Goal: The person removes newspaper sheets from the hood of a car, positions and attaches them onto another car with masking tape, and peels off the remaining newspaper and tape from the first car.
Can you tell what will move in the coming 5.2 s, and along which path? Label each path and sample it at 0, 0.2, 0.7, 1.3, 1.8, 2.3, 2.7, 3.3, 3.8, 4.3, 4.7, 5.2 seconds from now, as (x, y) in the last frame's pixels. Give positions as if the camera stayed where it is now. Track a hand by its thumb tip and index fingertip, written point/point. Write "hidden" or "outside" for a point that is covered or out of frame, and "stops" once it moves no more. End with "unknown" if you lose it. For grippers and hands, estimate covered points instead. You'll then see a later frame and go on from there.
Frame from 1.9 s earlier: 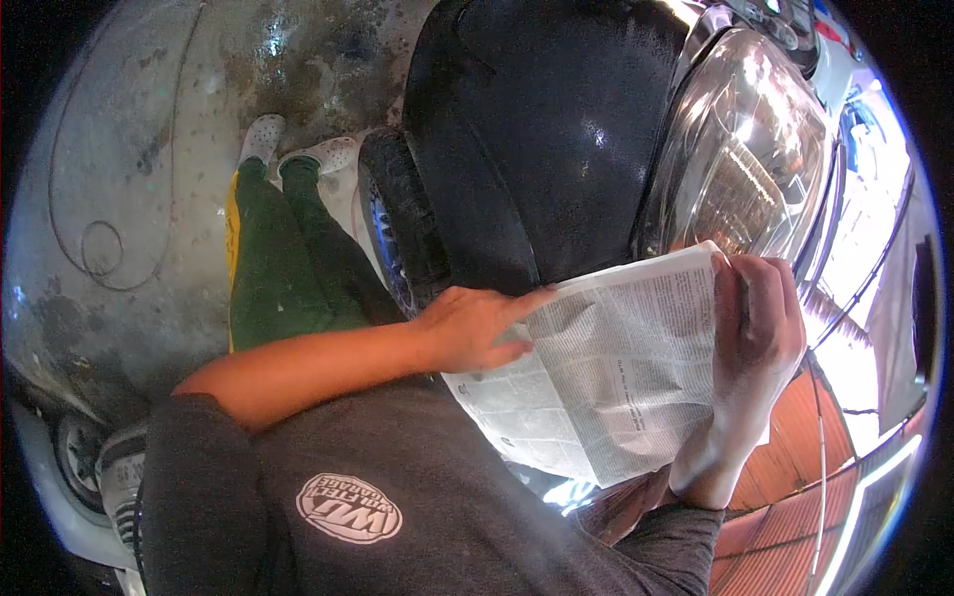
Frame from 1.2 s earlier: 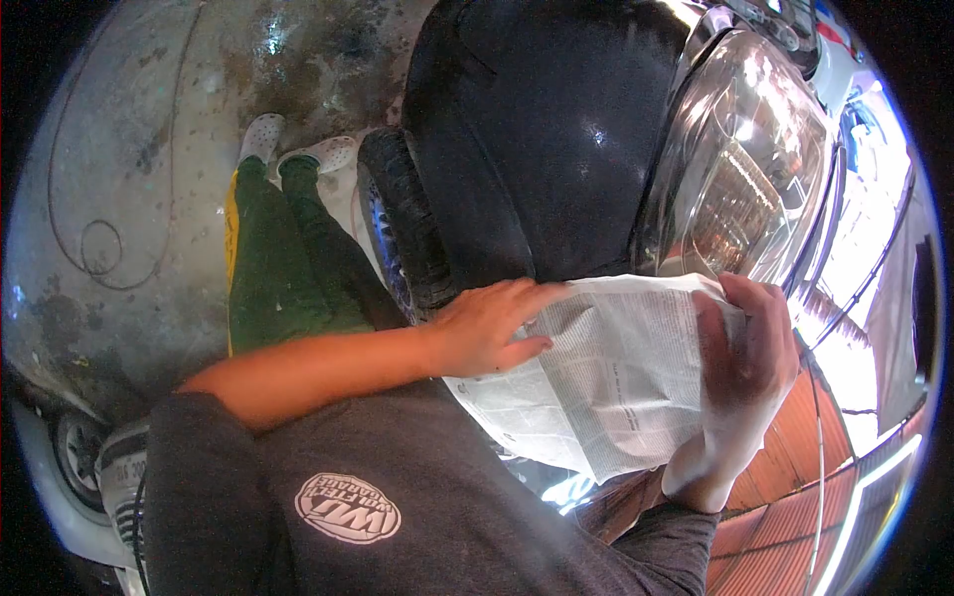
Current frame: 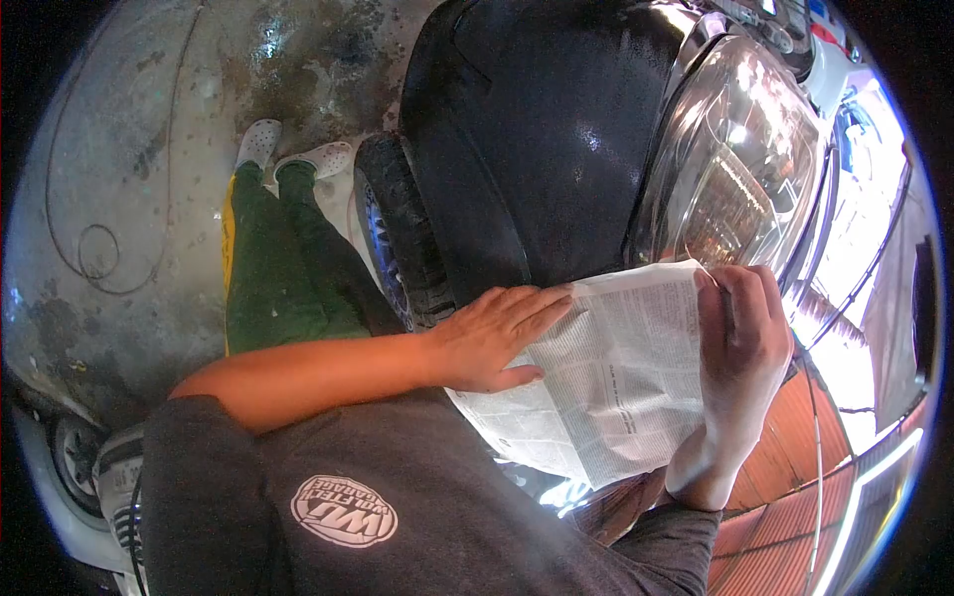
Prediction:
text-only newspaper sheet: (599, 380) (599, 380) (593, 386) (603, 378) (641, 377) (646, 407) (611, 371) (609, 351) (587, 319) (579, 307) (579, 296) (594, 337)
left hand: (535, 374)/(564, 298) (539, 375)/(570, 296) (544, 377)/(576, 295) (569, 371)/(601, 290) (612, 359)/(658, 281) (682, 282)/(737, 262) (496, 326)/(506, 300) (501, 330)/(516, 300) (459, 337)/(467, 312) (462, 344)/(469, 318) (468, 350)/(477, 325) (465, 348)/(477, 322)
right hand: (707, 280)/(720, 281) (704, 289)/(719, 286) (667, 342)/(673, 327) (714, 274)/(731, 267) (546, 452)/(563, 437) (487, 464)/(489, 452) (410, 458)/(411, 445) (415, 472)/(417, 462) (414, 476)/(415, 468) (414, 476)/(415, 467) (414, 478)/(417, 467) (532, 473)/(545, 481)

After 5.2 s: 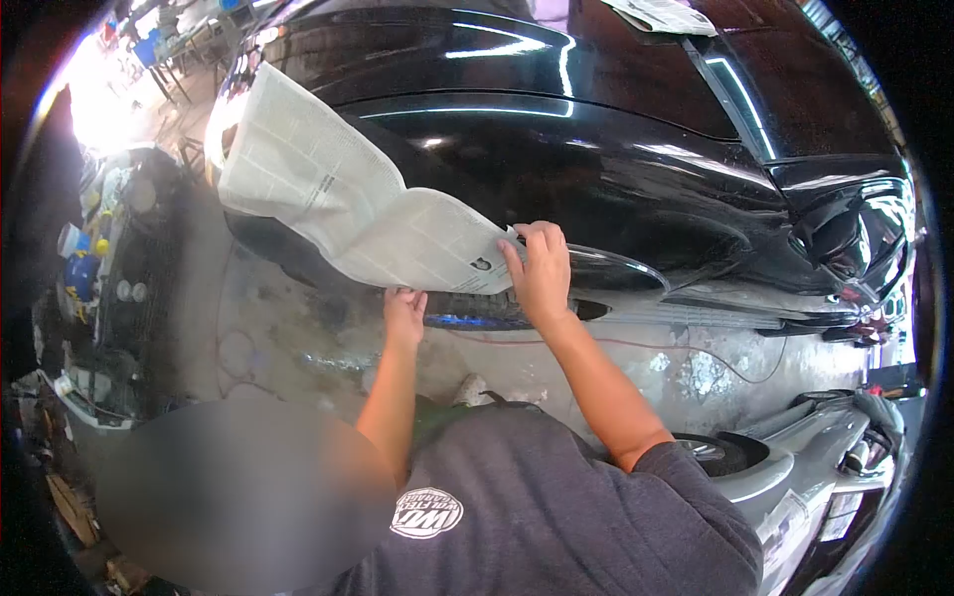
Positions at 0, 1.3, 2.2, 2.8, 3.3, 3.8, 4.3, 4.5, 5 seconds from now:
newspaper sheet with purple photo: (784, 529) (784, 529) (784, 529) (784, 529) (784, 529) (751, 551) (756, 558) (771, 566) (787, 584)
left hand: (410, 291)/(401, 277) (398, 304)/(404, 289) (486, 390)/(475, 389) (677, 482)/(667, 481) (761, 510)/(760, 509) (763, 513)/(760, 513) (781, 514)/(778, 515) (808, 522)/(807, 523) (821, 568)/(831, 575)
right hand: (506, 247)/(519, 230) (529, 216)/(553, 230) (485, 508)/(485, 506) (627, 527)/(623, 525) (642, 526)/(634, 528) (641, 529)/(634, 530) (686, 554)/(679, 554) (711, 583)/(708, 587) outside

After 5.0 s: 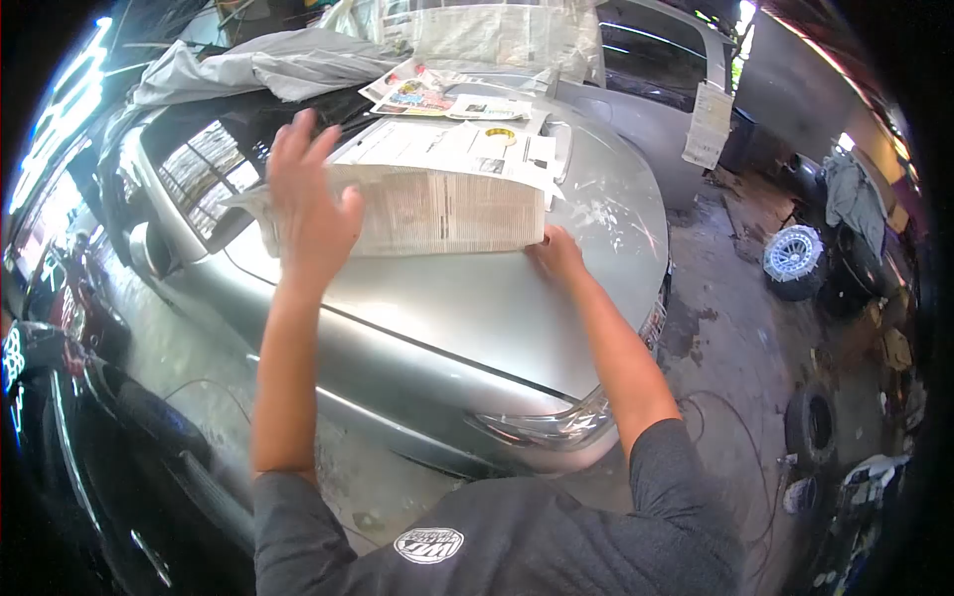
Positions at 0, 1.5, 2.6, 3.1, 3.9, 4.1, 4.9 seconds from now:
newspaper sheet with purple photo: (410, 212) (386, 178) (806, 522) (860, 527) hidden hidden hidden
left hand: (346, 190)/(338, 136) (323, 115)/(323, 109) (799, 386)/(813, 375) (845, 441)/(847, 429) unknown
right hand: (530, 252)/(538, 242) (478, 276)/(493, 276) (814, 559)/(815, 556) unknown

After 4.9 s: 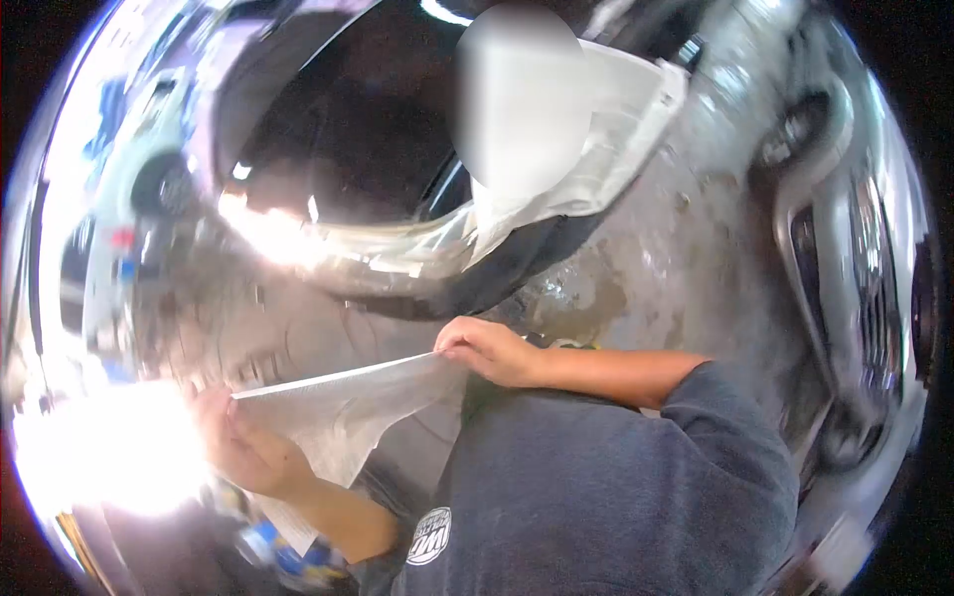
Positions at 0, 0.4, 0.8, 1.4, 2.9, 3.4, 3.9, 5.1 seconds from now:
newspaper sheet with purple photo: (335, 417) (348, 326) (460, 328) (439, 310) (445, 313) (449, 292) (490, 269) (425, 296)
left hand: (232, 408)/(224, 392) (331, 197)/(346, 182) (580, 252)/(596, 257) (532, 242)/(535, 229) (502, 268)/(499, 265) (491, 267)/(494, 266) (449, 302)/(462, 292) (409, 310)/(436, 298)
right hand: (447, 360)/(443, 351) (450, 342)/(446, 328) (443, 350)/(447, 339) (419, 322)/(432, 304) (419, 332)/(446, 313) (402, 316)/(437, 300) (404, 311)/(434, 293) (355, 323)/(379, 306)

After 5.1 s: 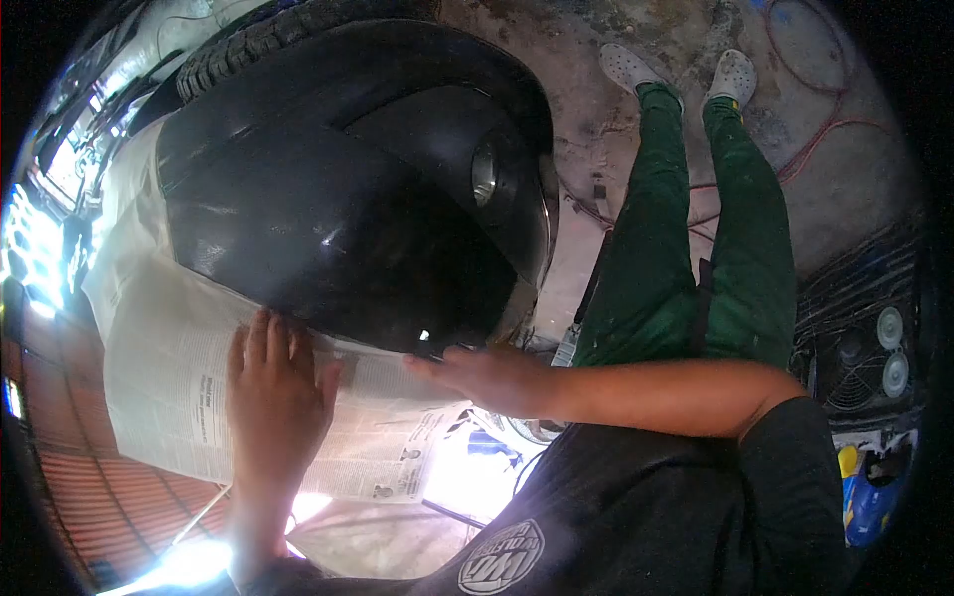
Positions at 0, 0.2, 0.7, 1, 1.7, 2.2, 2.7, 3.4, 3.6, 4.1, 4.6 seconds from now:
newspaper sheet with purple photo: (246, 395) (227, 394) (224, 389) (230, 386) (245, 395) (253, 401) (252, 395) (260, 420) (246, 397) (230, 404) (186, 403)
left hand: (329, 367)/(296, 325) (321, 372)/(293, 332) (314, 375)/(303, 343) (321, 373)/(306, 333) (338, 371)/(327, 347) (373, 389)/(359, 365) (420, 414)/(413, 380) (336, 373)/(328, 355) (385, 385)/(373, 371) (313, 363)/(306, 352) (186, 328)/(185, 315)
right hand: (457, 387)/(409, 358) (448, 394)/(403, 368) (448, 403)/(402, 380) (440, 400)/(398, 376) (437, 394)/(395, 365) (447, 393)/(404, 364) (504, 382)/(472, 375) (877, 354)/(887, 316) (902, 344)/(914, 298) unknown

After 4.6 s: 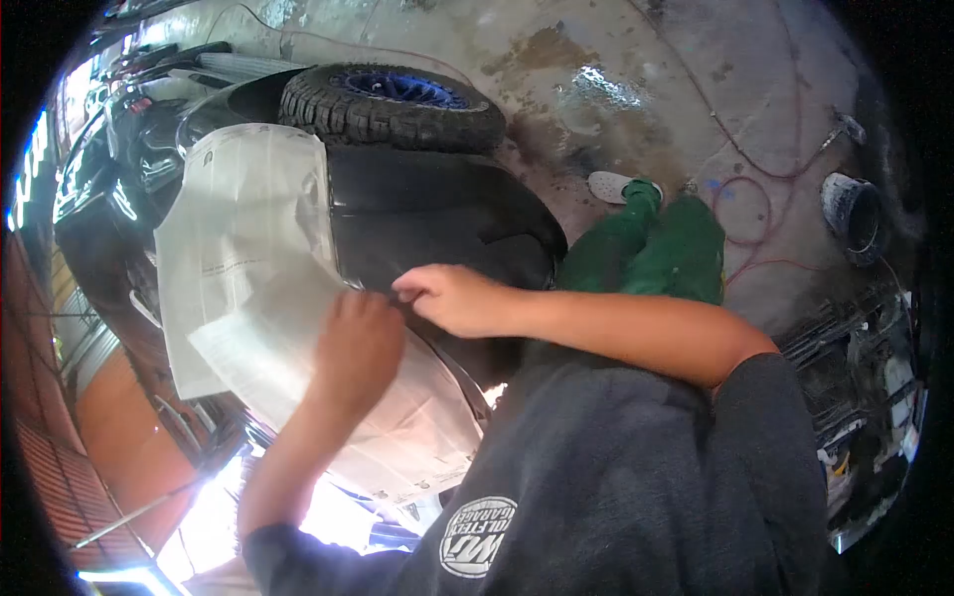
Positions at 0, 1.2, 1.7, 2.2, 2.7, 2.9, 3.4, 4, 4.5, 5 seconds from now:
newspaper sheet with purple photo: (350, 390) (301, 315) (299, 314) (288, 347) (314, 415) (326, 436) (329, 449) (340, 424) (343, 425) (324, 436)
left hand: (393, 330)/(388, 321) (293, 276)/(309, 266) (293, 277)/(299, 275) (170, 327)/(166, 308) (313, 396)/(290, 389) (289, 382)/(272, 380) (314, 496)/(307, 501) (313, 466)/(312, 467) (305, 451)/(300, 455) (308, 405)/(296, 396)
right hand: (419, 300)/(402, 287) (357, 310)/(347, 287) (351, 309)/(339, 283) (322, 296)/(323, 282) (298, 286)/(308, 286) (255, 309)/(277, 311) (262, 311)/(279, 293) (275, 306)/(282, 300) (263, 300)/(286, 277) (244, 301)/(264, 292)

